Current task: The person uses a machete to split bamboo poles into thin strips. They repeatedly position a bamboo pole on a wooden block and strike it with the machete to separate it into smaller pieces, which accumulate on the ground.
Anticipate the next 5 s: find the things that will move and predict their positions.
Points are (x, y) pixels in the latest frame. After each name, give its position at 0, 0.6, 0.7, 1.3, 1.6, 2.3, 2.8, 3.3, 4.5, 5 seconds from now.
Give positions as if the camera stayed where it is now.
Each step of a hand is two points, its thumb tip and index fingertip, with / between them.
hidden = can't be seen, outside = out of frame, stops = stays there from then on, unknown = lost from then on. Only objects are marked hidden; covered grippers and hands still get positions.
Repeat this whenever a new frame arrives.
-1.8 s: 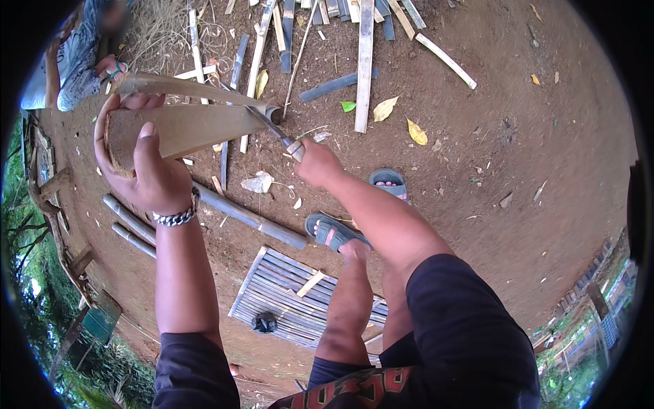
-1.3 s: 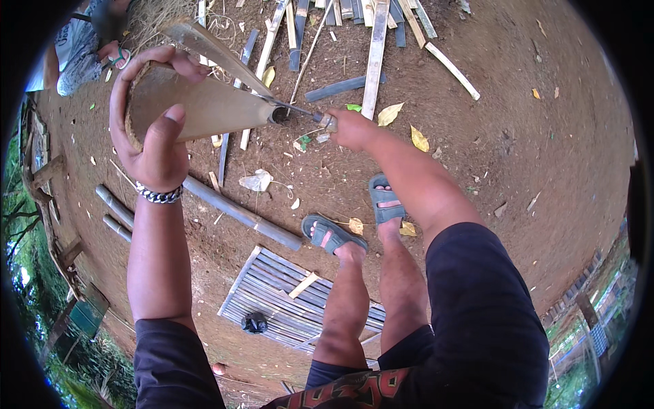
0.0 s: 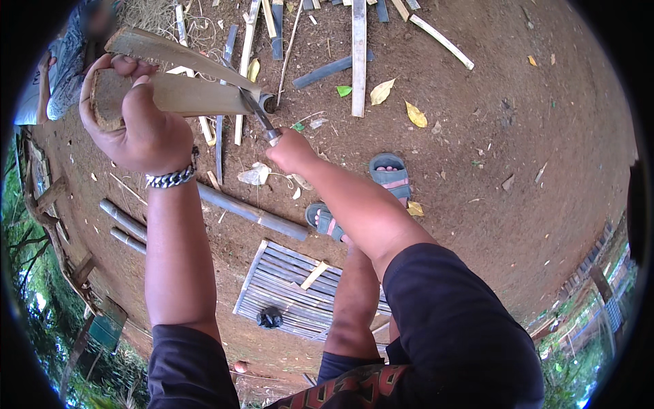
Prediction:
machete with wooden handle: (260, 115) (333, 106) (332, 104) (433, 125) (442, 119) (359, 106) (188, 111) (190, 250) (182, 280) (179, 277)
wide split bamboo section: (189, 97) (261, 40) (204, 65) (188, 209) (197, 234) (179, 266) (164, 268) (171, 269) (184, 260) (181, 254)
narrow bamboo strip: hidden (408, 50) (423, 62) (436, 76) (446, 73) (282, 45) (174, 98) stops
left hand: (135, 82)/(104, 61) (302, 2)/outside (195, 34)/(161, 7) (123, 270)/(101, 251) (148, 304)/(125, 288) (163, 318)/(157, 289) (150, 284)/(156, 264) (166, 272)/(171, 259) (189, 271)/(185, 259) (192, 271)/(194, 267)
right hand: (268, 153)/(276, 140) (347, 130)/(352, 115) (355, 145)/(361, 131) (403, 154)/(420, 153) (411, 137)/(430, 141) (382, 167)/(389, 146) (222, 166)/(230, 139) (273, 316)/(251, 287) (254, 339)/(239, 301) (255, 340)/(239, 302)

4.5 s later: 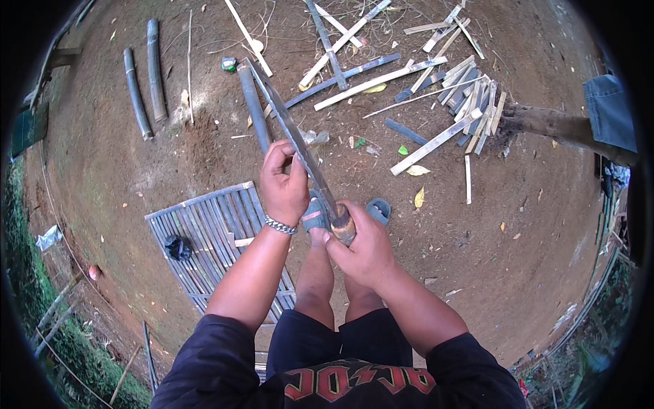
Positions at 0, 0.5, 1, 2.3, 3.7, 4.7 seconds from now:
machete with wooden handle: (302, 153) (303, 150) (317, 140) (342, 167) (320, 131) (330, 143)
wide split bamboo section: (301, 143) (308, 138) (309, 138) (337, 161) (340, 125) (369, 113)
left hand: (298, 153)/(299, 143) (302, 156)/(304, 155) (148, 103)/(178, 17) (311, 122)/(314, 117) (324, 121)/(324, 106) (365, 98)/(362, 78)
right hand: (329, 237)/(338, 204) (331, 237)/(340, 204) (341, 227)/(348, 201) (363, 219)/(366, 201) (329, 182)/(330, 172) (327, 180)/(329, 174)

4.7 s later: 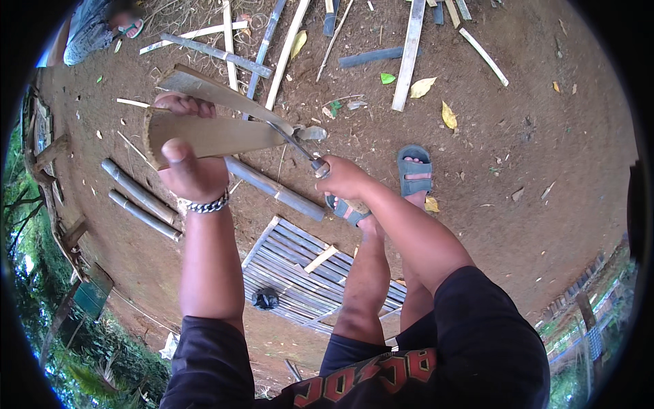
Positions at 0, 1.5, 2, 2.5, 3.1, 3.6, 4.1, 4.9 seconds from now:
machete with wooden handle: (294, 143) (263, 153) (236, 160) (374, 157) (270, 185) (228, 244) (236, 246) (239, 187)
wide split bamboo section: (220, 136) (195, 229) (143, 273) (208, 228) (201, 228) (224, 253) (229, 260) (223, 231)
curved dark bamboo strip: (227, 95) (286, 103) (326, 73) stops
left hand: (167, 155)/(180, 107) (162, 270)/(160, 247) (143, 340)/(132, 312) (190, 241)/(184, 221) (189, 259)/(193, 225) (222, 247)/(222, 227) (236, 247)/(234, 237) (226, 230)/(233, 209)
right hand: (319, 186)/(322, 173) (298, 186)/(296, 169) (290, 187)/(290, 174) (397, 209)/(400, 191) (351, 277)/(341, 231) (331, 308)/(312, 267) (350, 300)/(325, 262) (353, 271)/(340, 233)

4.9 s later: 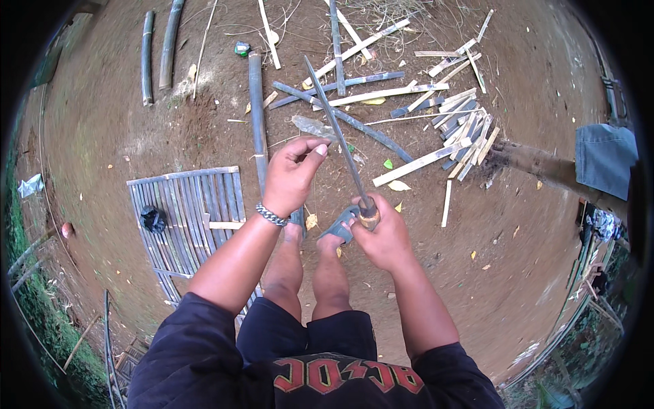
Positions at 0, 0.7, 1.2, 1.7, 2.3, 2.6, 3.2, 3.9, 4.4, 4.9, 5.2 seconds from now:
machete with wooden handle: (341, 141) (340, 172) (345, 168) (343, 154) (363, 149) (347, 130) (324, 128) (332, 135) (338, 134) (345, 123) (409, 60)
wide split bamboo section: (312, 146) (327, 141) (336, 138) (331, 136) (360, 130) (367, 123) (345, 83) (367, 101) (367, 102) (373, 84) (366, 104)
left hand: (323, 149)/(327, 145) (379, 99)/(382, 50) (358, 109)/(386, 78) (323, 106)/(345, 96) (341, 111)/(366, 101) (355, 132)/(350, 114) (353, 78)/(340, 55) (388, 69)/(378, 66) (380, 73)/(375, 60) (271, 112)/(272, 106) (233, 215)/(234, 214)
right hand: (353, 222)/(359, 202) (352, 225)/(359, 207) (357, 218)/(364, 200) (354, 194)/(359, 181) (372, 190)/(371, 179) (355, 179)/(357, 171) (324, 158)/(327, 152) (327, 156)/(333, 150) (333, 156)/(342, 147) (328, 147)/(334, 144) (386, 82)/(382, 63)

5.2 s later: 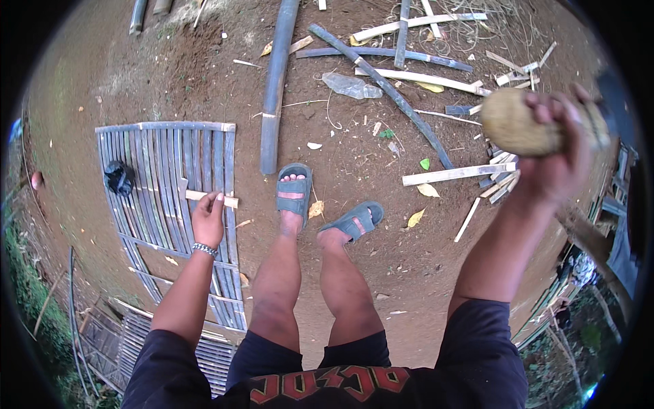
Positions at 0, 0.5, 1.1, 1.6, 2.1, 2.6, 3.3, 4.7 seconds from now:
machete with wooden handle: (598, 118) (379, 116) (371, 127) (374, 137) (393, 165) (448, 212) (426, 184) (263, 161)
wide split bamboo section: (433, 89) (411, 124) (384, 29) (319, 6) outside (280, 49) (348, 37) outside
left hand: (221, 197)/(221, 193) (271, 219)/(269, 213) (394, 48)/(382, 35) outside unknown
right hand: (557, 113)/(552, 82) (358, 159)/(362, 151) (369, 158)/(384, 144) (376, 173)/(387, 157) (387, 184)/(398, 177) (444, 231)/(449, 228) (430, 223)/(431, 220) (382, 134)/(388, 115)

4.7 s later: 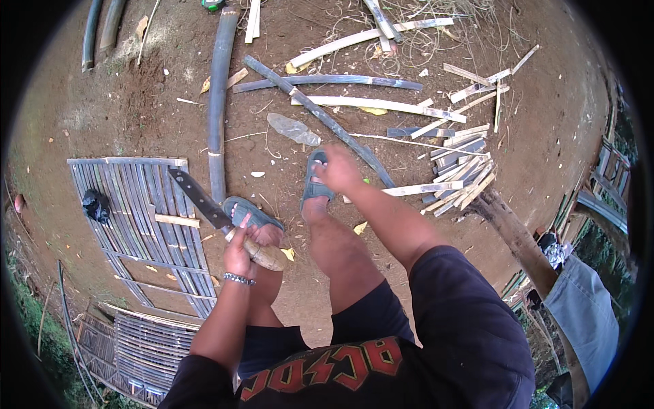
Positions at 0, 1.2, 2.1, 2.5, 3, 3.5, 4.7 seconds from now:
machete with wooden handle: (209, 210) (178, 149) (191, 146) (194, 142) (165, 140) (174, 141) (269, 78)
bunch of bamboo strips: (378, 104) (353, 83) (347, 53) (358, 53) (350, 9) outside outside
left hand: (240, 222)/(250, 225) (204, 171)/(213, 173) (217, 174)/(224, 176) (222, 171)/(229, 170) (197, 159)/(205, 159) (203, 168)/(212, 168) (299, 157)/(283, 136)
right hand: (317, 170)/(325, 148) (370, 93)/(362, 82) (364, 52)/(356, 42) (369, 55)/(364, 52) (379, 24)/(381, 17) outside (286, 114)/(288, 111)

